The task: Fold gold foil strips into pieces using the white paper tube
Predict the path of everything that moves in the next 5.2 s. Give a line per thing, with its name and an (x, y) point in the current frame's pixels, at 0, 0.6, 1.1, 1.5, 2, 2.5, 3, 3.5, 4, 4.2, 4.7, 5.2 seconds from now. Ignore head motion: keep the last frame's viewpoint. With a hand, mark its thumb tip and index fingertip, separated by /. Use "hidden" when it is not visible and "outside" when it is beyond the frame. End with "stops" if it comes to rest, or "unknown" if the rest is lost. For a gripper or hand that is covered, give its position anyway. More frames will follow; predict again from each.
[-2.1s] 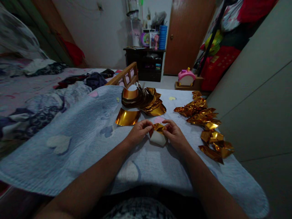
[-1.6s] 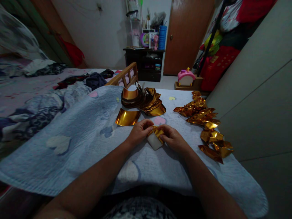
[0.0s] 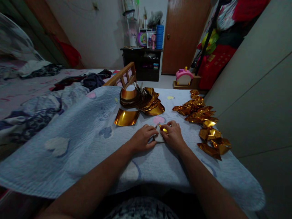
left hand: (154, 142)/(158, 137) (156, 139)/(158, 139) (158, 140)/(159, 141) (159, 136)/(159, 138) (156, 141)/(157, 141) (155, 144)/(158, 141) (158, 143)/(158, 141) (157, 146)/(159, 140) (159, 136)/(159, 138) stops
right hand: (162, 131)/(160, 129) (163, 131)/(160, 133) (163, 135)/(161, 135) (163, 135)/(161, 136) (164, 136)/(161, 136) (164, 136)/(162, 137) (162, 143)/(162, 140) (162, 141)/(161, 140) (165, 137)/(163, 139) (164, 137)/(162, 138) (161, 138)/(162, 137) (164, 135)/(162, 136)

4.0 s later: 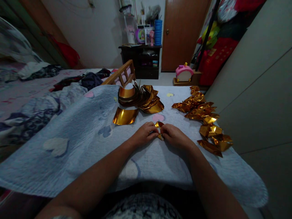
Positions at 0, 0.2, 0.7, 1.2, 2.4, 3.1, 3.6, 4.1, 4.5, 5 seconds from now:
right hand: (164, 135)/(162, 137) (163, 135)/(162, 136) (161, 136)/(161, 134) (163, 133)/(161, 134) (161, 136)/(161, 134) (157, 134)/(159, 133) (159, 135)/(158, 133) (162, 136)/(161, 134) (160, 133)/(158, 130) (161, 135)/(158, 130)

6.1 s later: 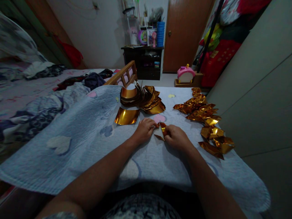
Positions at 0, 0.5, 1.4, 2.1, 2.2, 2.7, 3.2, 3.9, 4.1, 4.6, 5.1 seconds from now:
left hand: (154, 128)/(157, 127) (154, 129)/(159, 129) (152, 130)/(159, 126) (154, 131)/(158, 131) (154, 131)/(158, 132) (155, 132)/(157, 132) (155, 132)/(157, 132) (154, 132)/(156, 133) (156, 131)/(157, 132) (155, 130)/(156, 128) (156, 131)/(154, 129)
right hand: (168, 135)/(166, 136) (162, 137)/(164, 136) (170, 130)/(167, 130) (172, 134)/(167, 131) (171, 137)/(166, 133) (167, 135)/(168, 133) (167, 134)/(170, 134) (166, 136)/(162, 136) (167, 135)/(163, 135) (166, 131)/(164, 131) (166, 131)/(165, 129)

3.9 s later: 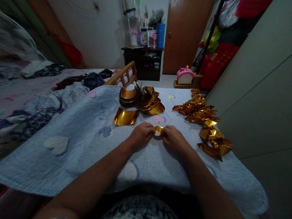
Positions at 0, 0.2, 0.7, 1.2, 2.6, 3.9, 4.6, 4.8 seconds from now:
left hand: (153, 133)/(155, 134) (155, 132)/(155, 133) (154, 130)/(155, 129) (155, 132)/(153, 130) (155, 126)/(151, 132) (155, 125)/(154, 132) (156, 132)/(152, 137) (157, 133)/(152, 138)
right hand: (165, 137)/(161, 137) (166, 136)/(162, 136) (164, 132)/(163, 132) (164, 132)/(164, 130) (163, 129)/(165, 134) (166, 128)/(167, 132) (158, 132)/(159, 133) (157, 133)/(158, 135)

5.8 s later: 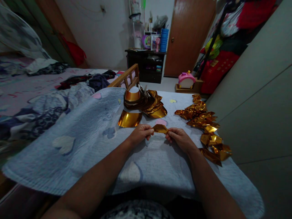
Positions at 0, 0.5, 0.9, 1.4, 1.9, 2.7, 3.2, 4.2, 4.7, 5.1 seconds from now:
left hand: (155, 131)/(152, 135) (155, 130)/(152, 136) (155, 130)/(152, 136) (156, 130)/(156, 126) (157, 132)/(156, 127) (156, 131)/(158, 129) (156, 133)/(158, 131) stops
right hand: (167, 133)/(166, 136) (167, 132)/(167, 135) (164, 136)/(166, 130) (163, 134)/(165, 131) (164, 134)/(165, 131) (164, 135)/(164, 131) (164, 135)/(165, 135) stops

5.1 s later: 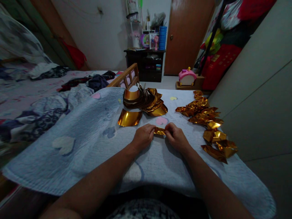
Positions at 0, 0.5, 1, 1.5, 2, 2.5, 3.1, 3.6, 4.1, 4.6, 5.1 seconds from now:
gold foil sheet with white backing: (159, 132) (158, 131) (160, 131) (159, 130) (159, 130) (160, 130) (160, 129) (159, 128) (160, 128) (160, 128) (159, 126)
left hand: (154, 130)/(157, 130) (153, 129)/(157, 129) (153, 129)/(156, 128) (154, 129)/(156, 128) (154, 128)/(157, 127) (155, 128)/(159, 126) (154, 128)/(160, 124) (154, 129)/(160, 124) (154, 129)/(160, 124) (154, 128)/(160, 123) (152, 125)/(156, 122)
right hand: (166, 132)/(165, 131) (166, 132)/(165, 132) (166, 132)/(164, 129) (166, 130)/(165, 131) (166, 131)/(164, 129) (165, 130)/(163, 130) (166, 130)/(163, 130) (165, 129)/(161, 128) (166, 129)/(162, 125) (165, 130)/(162, 124) (165, 128)/(166, 125)

